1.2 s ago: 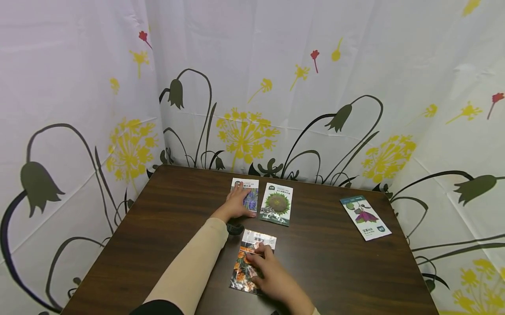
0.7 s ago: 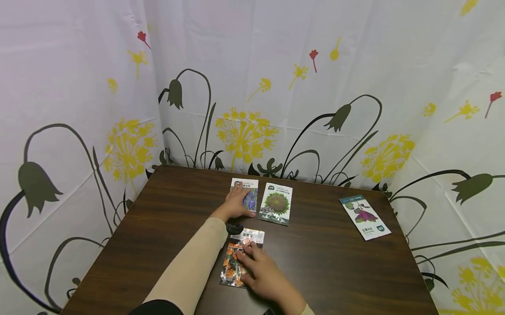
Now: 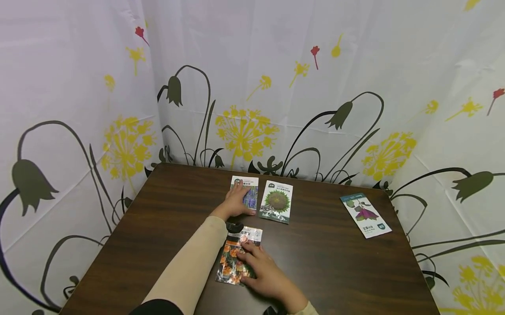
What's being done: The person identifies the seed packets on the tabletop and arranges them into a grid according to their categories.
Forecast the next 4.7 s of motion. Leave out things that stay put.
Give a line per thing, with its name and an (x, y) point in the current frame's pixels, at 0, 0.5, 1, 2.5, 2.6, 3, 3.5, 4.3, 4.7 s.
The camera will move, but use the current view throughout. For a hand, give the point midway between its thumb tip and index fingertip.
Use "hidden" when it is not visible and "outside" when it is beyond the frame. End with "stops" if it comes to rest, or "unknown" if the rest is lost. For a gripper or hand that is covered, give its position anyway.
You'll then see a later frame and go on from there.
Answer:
right hand: (229, 263) (230, 265) (230, 265) (303, 217) (308, 215) (335, 204) (349, 205) (345, 212) (342, 213)

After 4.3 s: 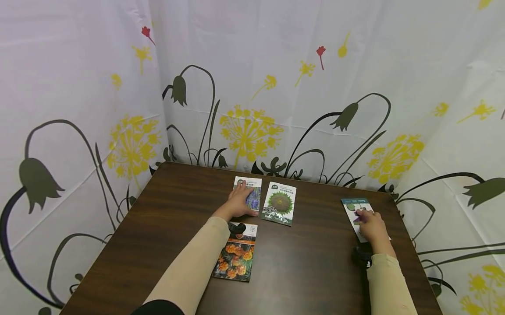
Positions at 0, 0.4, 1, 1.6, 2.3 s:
white and teal seed packet with purple plant picture: (363, 219) (361, 220) (351, 225) (332, 235) hidden
right hand: (349, 215) (346, 215) (335, 222) (317, 233) unknown

